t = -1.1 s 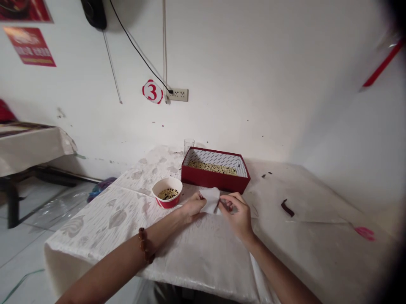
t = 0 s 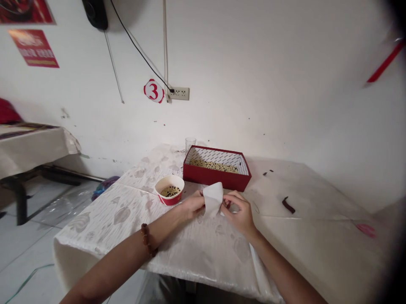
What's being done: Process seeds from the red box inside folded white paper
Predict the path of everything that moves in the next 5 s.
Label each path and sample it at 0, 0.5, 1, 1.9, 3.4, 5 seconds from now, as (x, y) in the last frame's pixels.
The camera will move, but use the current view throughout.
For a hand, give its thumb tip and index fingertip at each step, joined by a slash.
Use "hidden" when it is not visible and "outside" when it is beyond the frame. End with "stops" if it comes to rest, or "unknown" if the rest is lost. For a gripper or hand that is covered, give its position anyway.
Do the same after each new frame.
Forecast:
folded white paper: (213, 198) (213, 199) (213, 197) (218, 204) (203, 200) (211, 197)
left hand: (221, 204)/(219, 201) (222, 203)/(220, 200) (223, 201)/(222, 198) (220, 205)/(221, 204) (213, 194)/(214, 197) (213, 188)/(217, 189)
right hand: (223, 203)/(220, 200) (224, 202)/(220, 200) (224, 201)/(221, 198) (227, 201)/(223, 198) (196, 192)/(194, 193) unknown

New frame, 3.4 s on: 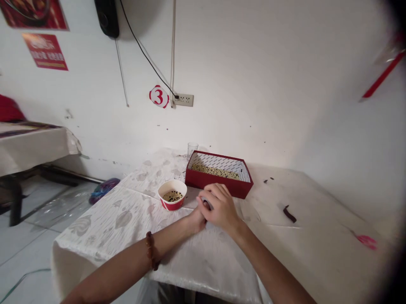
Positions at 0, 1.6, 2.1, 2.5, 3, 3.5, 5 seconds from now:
folded white paper: (207, 205) (214, 203) (217, 194) (214, 194) (214, 202) stops
left hand: (216, 200)/(217, 203) (216, 194)/(220, 195) (213, 191)/(213, 183) (216, 194)/(213, 190) (222, 200)/(220, 198) stops

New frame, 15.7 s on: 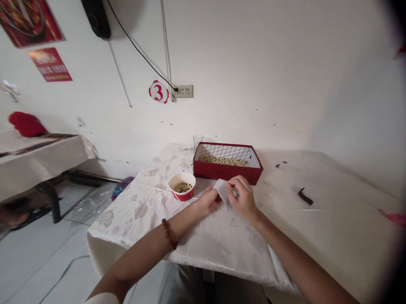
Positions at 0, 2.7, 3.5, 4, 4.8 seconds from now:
left hand: (226, 190)/(223, 190) (224, 185)/(224, 186) (219, 181)/(223, 183) (222, 184)/(226, 183) (226, 182)/(229, 183)
right hand: (226, 184)/(226, 188) (238, 167)/(235, 166) (237, 148)/(237, 146) (231, 184)/(228, 175) (231, 184)/(228, 177)

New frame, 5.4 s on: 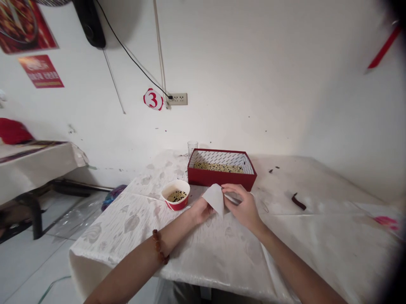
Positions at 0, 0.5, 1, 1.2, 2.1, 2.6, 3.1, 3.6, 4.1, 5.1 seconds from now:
folded white paper: (214, 198) (214, 197) (216, 197) (215, 196) (221, 202) stops
left hand: (218, 191)/(219, 192) (218, 194)/(214, 191) (221, 196)/(217, 193) (223, 198)/(220, 194) (225, 200)/(221, 203) (225, 199)/(223, 201) (227, 197)/(227, 200) (225, 200)/(220, 199) (225, 198)/(222, 199) (226, 198)/(225, 198)

